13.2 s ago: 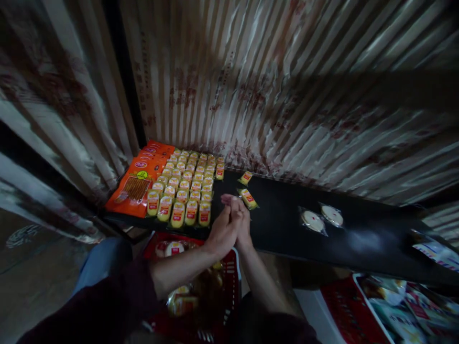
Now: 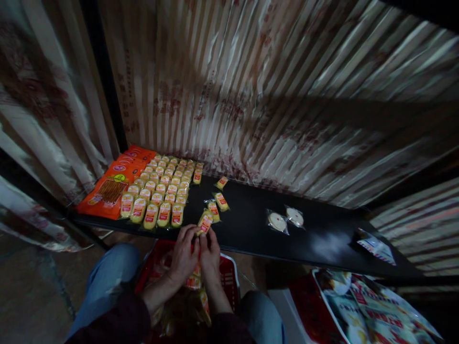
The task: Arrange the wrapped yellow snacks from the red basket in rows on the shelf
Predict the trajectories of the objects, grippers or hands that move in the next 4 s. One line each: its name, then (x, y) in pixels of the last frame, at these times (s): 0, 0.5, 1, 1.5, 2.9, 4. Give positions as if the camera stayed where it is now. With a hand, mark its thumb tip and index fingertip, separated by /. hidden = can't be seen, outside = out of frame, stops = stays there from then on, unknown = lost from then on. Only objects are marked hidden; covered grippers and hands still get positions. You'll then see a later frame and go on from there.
yellow wrapped snack with red label: (204, 224) (206, 196) (202, 183) (197, 183) stops
left hand: (194, 240)/(201, 230) (202, 214)/(205, 206) (202, 195)/(201, 190) (209, 189)/(209, 179) (201, 189)/(203, 185) (201, 198)/(202, 193)
right hand: (203, 233)/(205, 224) (204, 207)/(206, 198) (203, 193)/(201, 186) (200, 192)/(198, 185) unknown

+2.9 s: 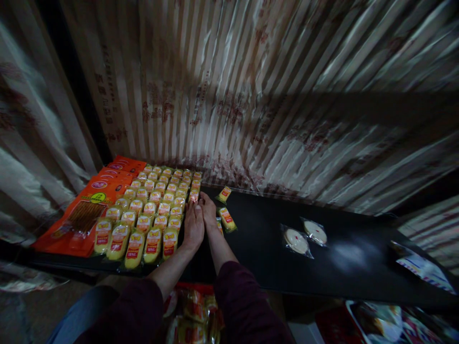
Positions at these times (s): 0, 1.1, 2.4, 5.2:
left hand: (198, 206)/(200, 199) (198, 218)/(199, 211) (173, 343)/(184, 314) (180, 329)/(192, 323)

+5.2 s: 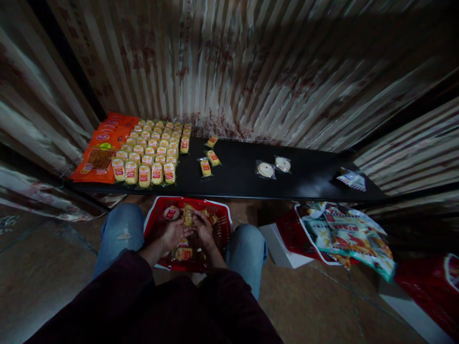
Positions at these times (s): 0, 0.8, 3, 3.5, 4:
yellow wrapped snack with red label: (188, 216) (186, 220) (196, 212) (193, 210) (194, 196)
left hand: (186, 220)/(193, 218) (187, 223)/(187, 218) (193, 220)/(193, 215) (190, 220)/(191, 213) (187, 205)/(191, 199)
right hand: (194, 218)/(194, 213) (191, 220)/(188, 215) (198, 218)/(199, 213) (195, 217)/(194, 211) (196, 203)/(196, 196)

